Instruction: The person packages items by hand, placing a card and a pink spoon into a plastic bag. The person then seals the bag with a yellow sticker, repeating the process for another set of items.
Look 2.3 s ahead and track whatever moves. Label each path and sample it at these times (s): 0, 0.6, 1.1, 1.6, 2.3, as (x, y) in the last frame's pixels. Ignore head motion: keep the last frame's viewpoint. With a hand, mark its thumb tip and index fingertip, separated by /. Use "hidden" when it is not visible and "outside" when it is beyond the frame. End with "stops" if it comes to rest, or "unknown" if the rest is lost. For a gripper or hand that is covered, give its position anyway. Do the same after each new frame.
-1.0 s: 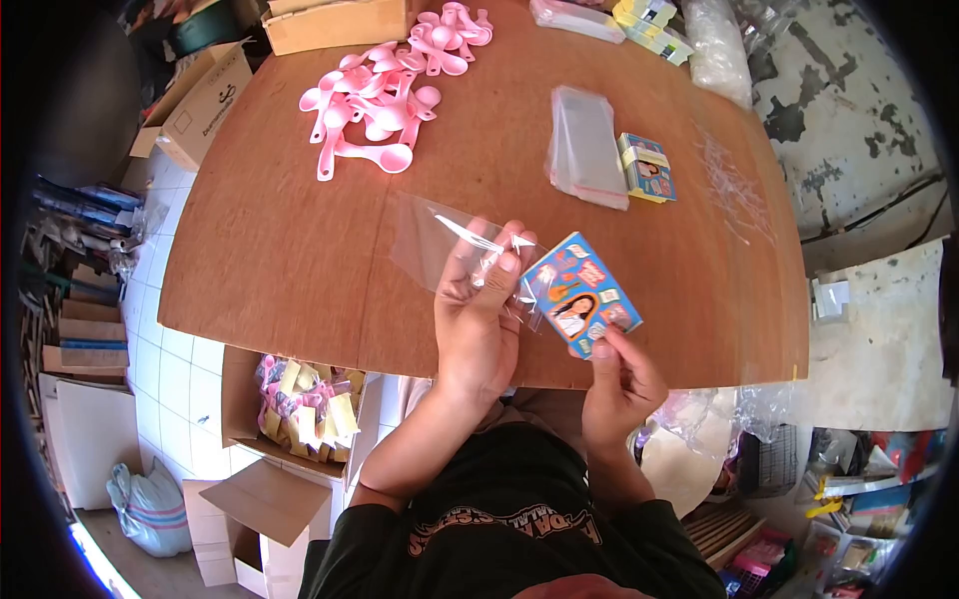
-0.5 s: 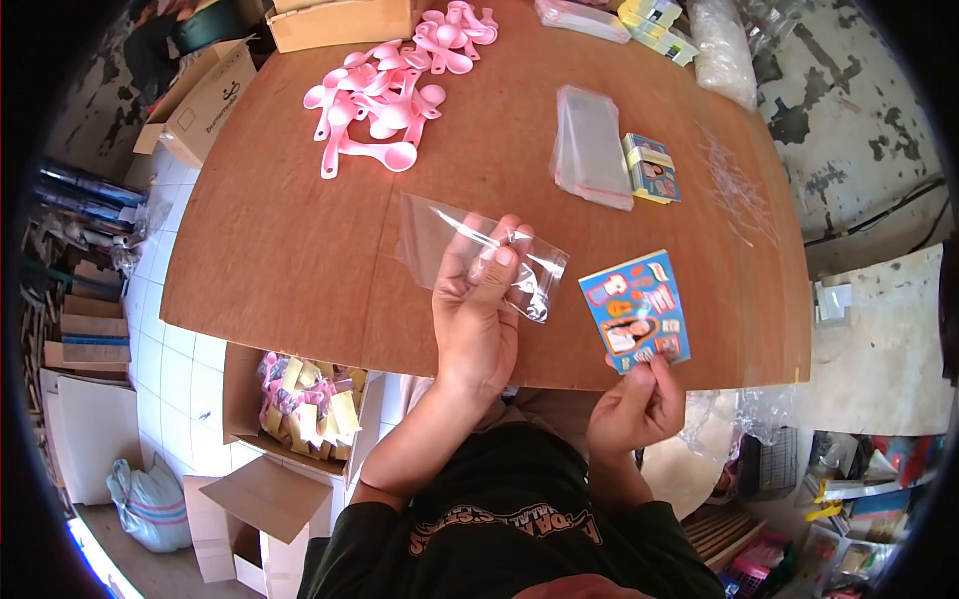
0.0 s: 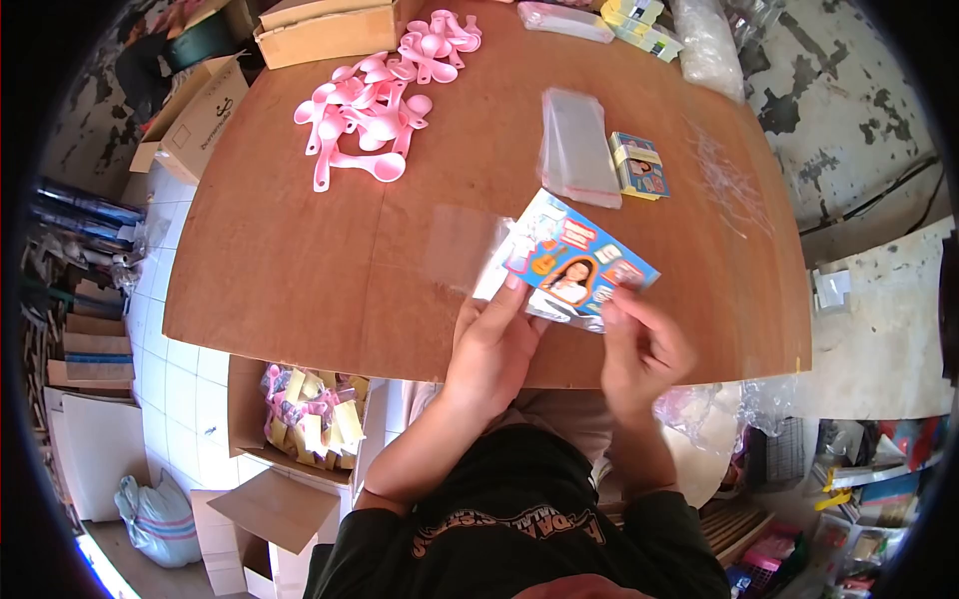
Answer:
clear plastic bag: (494, 262) (577, 352) (499, 253) (487, 257) (504, 270)
blue printed card: (575, 259) (546, 428) (645, 266) (583, 281) (533, 287)
left hand: (511, 276)/(534, 248) (584, 366)/(601, 324) (478, 251)/(457, 208) (501, 261)/(453, 216) (520, 286)/(485, 230)
right hand: (603, 309)/(615, 294) (602, 454)/(602, 440) (671, 327)/(684, 306) (610, 343)/(618, 322) (572, 333)/(575, 321)

